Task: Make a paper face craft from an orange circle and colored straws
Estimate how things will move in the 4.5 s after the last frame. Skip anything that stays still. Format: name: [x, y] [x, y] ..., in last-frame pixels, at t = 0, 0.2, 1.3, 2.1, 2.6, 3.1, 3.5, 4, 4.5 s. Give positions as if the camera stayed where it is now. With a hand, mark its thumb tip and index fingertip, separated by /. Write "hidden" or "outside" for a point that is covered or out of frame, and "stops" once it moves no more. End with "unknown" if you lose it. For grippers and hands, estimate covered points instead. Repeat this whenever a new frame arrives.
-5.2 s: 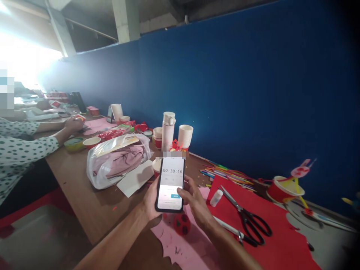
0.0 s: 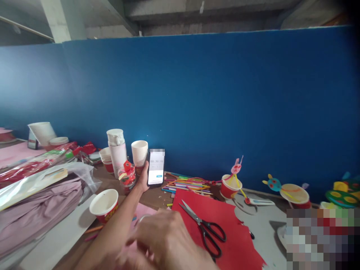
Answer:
orange paper circle face: hidden outside outside outside outside outside outside [138, 268] [137, 267]
left hand: [149, 162]/[162, 166] [149, 163]/[162, 165] [150, 162]/[156, 160] [155, 163]/[154, 162] [140, 199]/[145, 196] [119, 232]/[126, 231] [119, 240]/[126, 243] [127, 246]/[133, 264] [134, 266]/outside

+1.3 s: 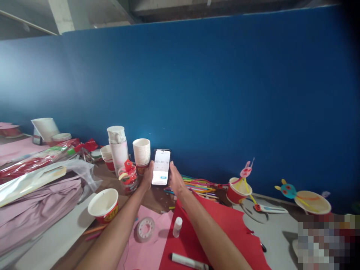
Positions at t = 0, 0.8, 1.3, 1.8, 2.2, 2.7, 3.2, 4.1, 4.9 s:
orange paper circle face: outside outside outside outside outside outside outside outside [139, 265]
left hand: [152, 162]/[158, 160] [158, 163]/[156, 162] [140, 204]/[146, 200] [117, 240]/[124, 238] [116, 249]/[124, 251] [124, 256]/outside outside outside outside
right hand: [170, 161]/[161, 163] [174, 165]/[167, 165] [172, 209]/[166, 204] outside outside outside outside outside outside

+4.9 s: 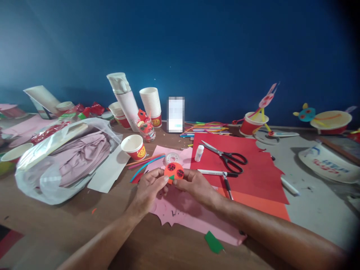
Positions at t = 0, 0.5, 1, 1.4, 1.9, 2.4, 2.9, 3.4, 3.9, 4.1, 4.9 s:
left hand: [167, 177]/[168, 183] [168, 178]/[169, 182] [169, 179]/[170, 182] [170, 179]/[170, 183] [171, 181]/[169, 185] [174, 180]/[172, 186] [173, 179]/[173, 185] [175, 179]/[171, 185] [171, 179]/[170, 183] stops
right hand: [173, 182]/[172, 184] [175, 180]/[172, 180] [175, 180]/[171, 179] [175, 180]/[172, 179] [174, 177]/[173, 178] [176, 177]/[173, 179] [177, 176]/[175, 178] [176, 177]/[174, 178] stops

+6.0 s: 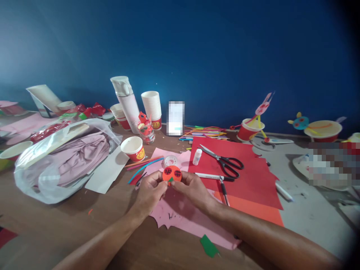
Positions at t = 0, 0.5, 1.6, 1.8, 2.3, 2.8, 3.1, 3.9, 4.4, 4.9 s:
left hand: [168, 183]/[167, 185] [166, 179]/[165, 183] [167, 178]/[166, 183] [168, 178]/[166, 182] [167, 179]/[167, 182] [169, 180]/[170, 180] [169, 180]/[169, 182] [164, 176]/[161, 183] [163, 175]/[160, 182] [162, 173]/[159, 181]
right hand: [172, 183]/[169, 183] [173, 182]/[176, 186] [174, 180]/[179, 185] [174, 180]/[179, 185] [173, 181]/[177, 185] [173, 180]/[176, 184] [173, 180]/[177, 185] [176, 180]/[180, 185] [175, 180]/[180, 185] [176, 177]/[178, 167]

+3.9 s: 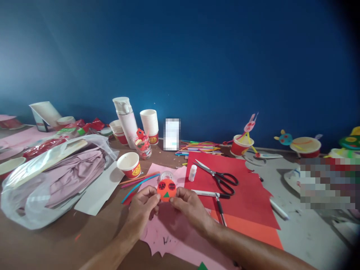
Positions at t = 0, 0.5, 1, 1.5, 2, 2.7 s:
orange paper circle face: [166, 190] [166, 189] [164, 189] [165, 190] [169, 195] [169, 197]
right hand: [172, 199]/[176, 203] [171, 198]/[176, 204] [172, 195]/[174, 184] [170, 204]/[173, 178] [168, 208]/[168, 181] [169, 207]/[166, 185]

